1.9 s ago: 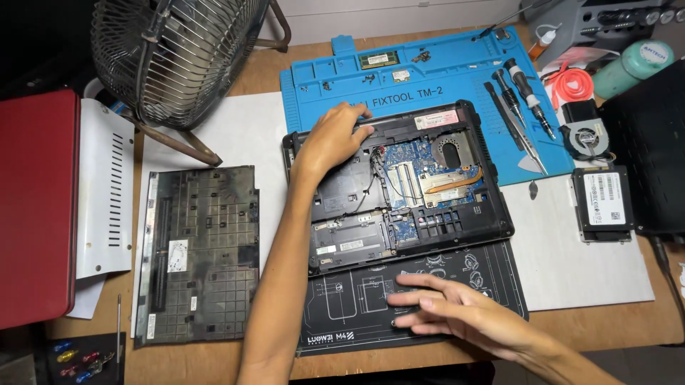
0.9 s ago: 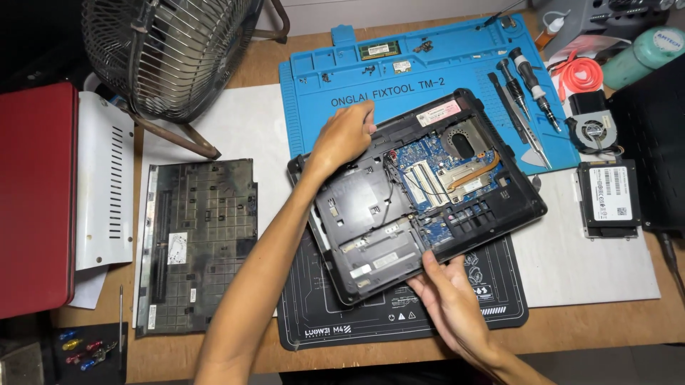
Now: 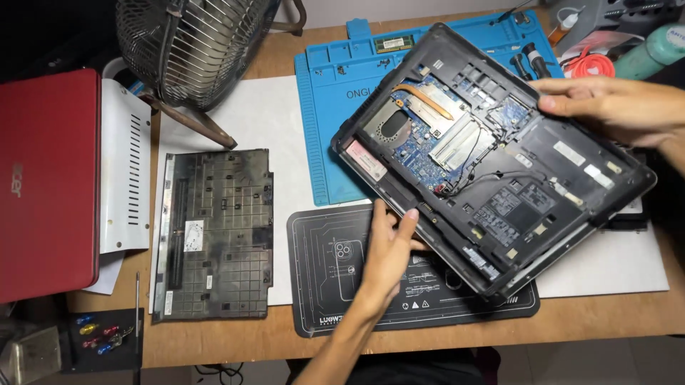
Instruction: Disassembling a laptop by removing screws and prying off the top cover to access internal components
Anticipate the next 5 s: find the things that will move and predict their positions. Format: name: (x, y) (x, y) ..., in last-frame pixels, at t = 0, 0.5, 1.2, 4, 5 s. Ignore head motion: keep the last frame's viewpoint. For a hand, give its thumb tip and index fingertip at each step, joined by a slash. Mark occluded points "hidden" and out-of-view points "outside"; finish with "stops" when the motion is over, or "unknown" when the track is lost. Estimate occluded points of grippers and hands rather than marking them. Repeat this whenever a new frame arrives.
silver and black HP laptop: (490, 163) (455, 115) (424, 108) (410, 165) (419, 161)
left hand: (414, 216)/(377, 202) (421, 194)/(416, 201) (377, 195)/(389, 185) (367, 261)/(400, 264) (425, 205)/(407, 177)
right hand: (540, 107)/(516, 94) (461, 62)/(456, 24) (430, 100)/(442, 44) outside (474, 42)/(474, 37)

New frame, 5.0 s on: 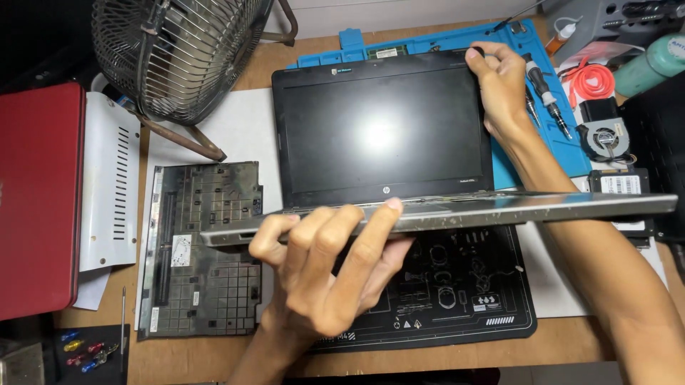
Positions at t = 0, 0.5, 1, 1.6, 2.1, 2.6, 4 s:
silver and black HP laptop: (412, 176) (428, 142) (407, 124) (395, 107) (399, 104) (396, 103) (382, 115)
left hand: (410, 236)/(391, 205) (399, 145)/(385, 109) (387, 70)/(377, 35) (381, 50)/(376, 24) (386, 46)/(373, 23) (386, 50)/(372, 19) (473, 81)/(485, 41)
right hand: (470, 51)/(471, 45) (494, 74)/(487, 54) (568, 91)/(564, 92) (572, 91)/(555, 96) (609, 87)/(603, 85) (609, 90)/(600, 88) (533, 109)/(523, 102)

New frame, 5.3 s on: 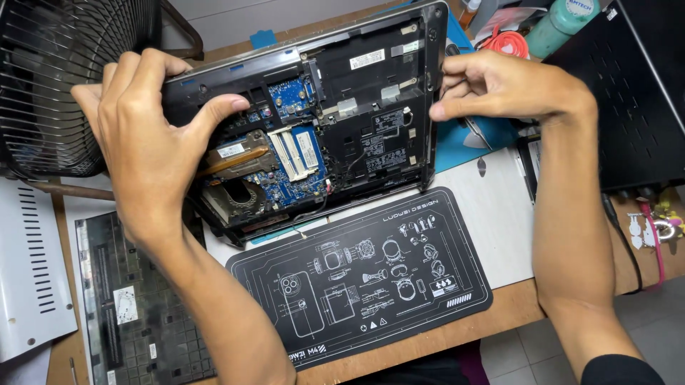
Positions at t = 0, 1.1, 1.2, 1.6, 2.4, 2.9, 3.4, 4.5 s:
silver and black HP laptop: (305, 128) (346, 233) (345, 239) (341, 259) (330, 178) (315, 128) (324, 127) (310, 132)
left hand: (252, 101)/(187, 81) (289, 292)/(215, 285) (292, 295)/(220, 306) (345, 297)/(292, 315) (294, 168)/(254, 154) (295, 87)/(261, 57) (321, 73)/(303, 34) (473, 176)/(470, 168)
right hand: (435, 110)/(424, 102) (496, 261)/(505, 231) (496, 269)/(498, 249) (505, 280)/(459, 245) (457, 132)/(461, 131) (439, 70)/(453, 64) (541, 96)/(535, 75) (482, 172)/(490, 167)

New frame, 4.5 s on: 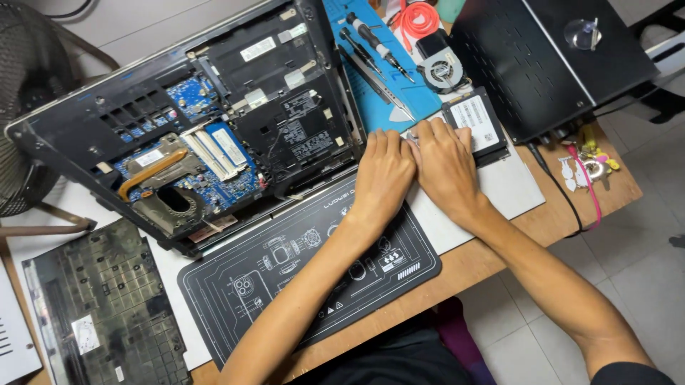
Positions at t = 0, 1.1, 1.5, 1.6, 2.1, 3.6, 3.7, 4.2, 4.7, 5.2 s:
thin metal spudger: (412, 141) (438, 185) (517, 105) (511, 79) outside outside outside outside outside outside
left hand: (403, 150)/(400, 143) (403, 148)/(400, 143) (375, 126)/(392, 101) (336, 91)/(343, 63) (263, 18)/outside (296, 3)/(269, 22) stops
right hand: (410, 144)/(417, 138) (445, 208)/(453, 209) (496, 161)/(496, 151) (492, 98)/(495, 84) outside outside outside outside outside outside

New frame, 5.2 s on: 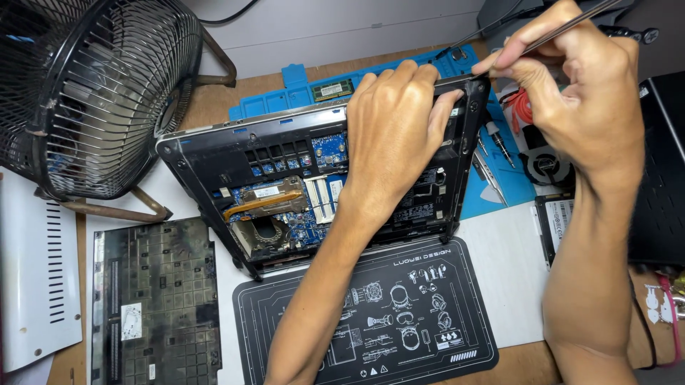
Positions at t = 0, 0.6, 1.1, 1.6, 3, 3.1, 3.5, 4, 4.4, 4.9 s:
silver and black HP laptop: (330, 174) (334, 173) (341, 171) (343, 174) (331, 168) (331, 168) (334, 166) (338, 166) (342, 165) (345, 165)
thin metal spudger: (562, 30) (550, 24) (550, 27) (547, 26) (550, 85) (511, 125) (498, 163) (501, 169) (509, 169) (507, 172)
left hand: (458, 94)/(426, 102) (455, 97)/(425, 90) (419, 102)/(406, 79) (394, 81)/(423, 92) (324, 131)/(318, 103) (322, 131)/(317, 102) (318, 136)/(316, 109) (322, 129)/(311, 111) (329, 125)/(314, 100) (340, 140)/(304, 105)
right hand: (512, 49)/(507, 62) (509, 48)/(506, 50) (507, 44)/(523, 38) (494, 47)/(509, 42) (533, 107)/(535, 95) (507, 146)/(520, 140) (501, 175)/(509, 165) (500, 182)/(507, 172) (498, 177)/(512, 167) (494, 172)/(509, 165)

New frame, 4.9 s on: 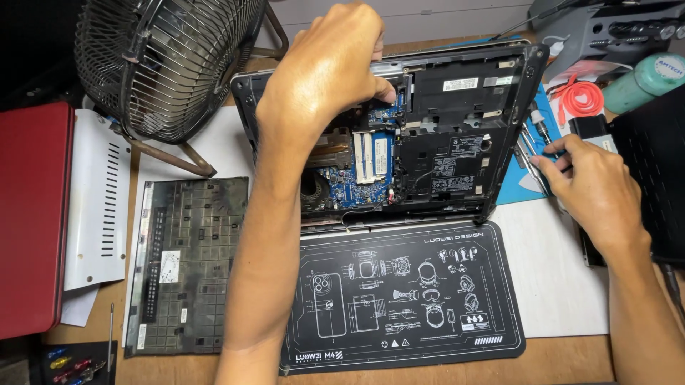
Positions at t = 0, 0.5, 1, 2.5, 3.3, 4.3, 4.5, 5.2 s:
silver and black HP laptop: (387, 139) (394, 140) (403, 143) (426, 156) (411, 169) (404, 183) (402, 181) (395, 192)
thin metal spudger: (548, 166) (542, 170) (540, 182) stops
left hand: (391, 107)/(362, 68) (360, 90)/(370, 67) (343, 119)/(377, 84) (384, 174)/(406, 177) (373, 226)/(398, 225) (378, 286)/(386, 287) (380, 292)/(385, 287) (364, 324)/(376, 314)
right hand: (537, 161)/(553, 156) (532, 139)/(531, 138) (539, 112)/(538, 111) (577, 10)/(548, 17) (611, 6)/outside (470, 183)/(463, 133) (421, 321)/(379, 222) (394, 328)/(354, 253)

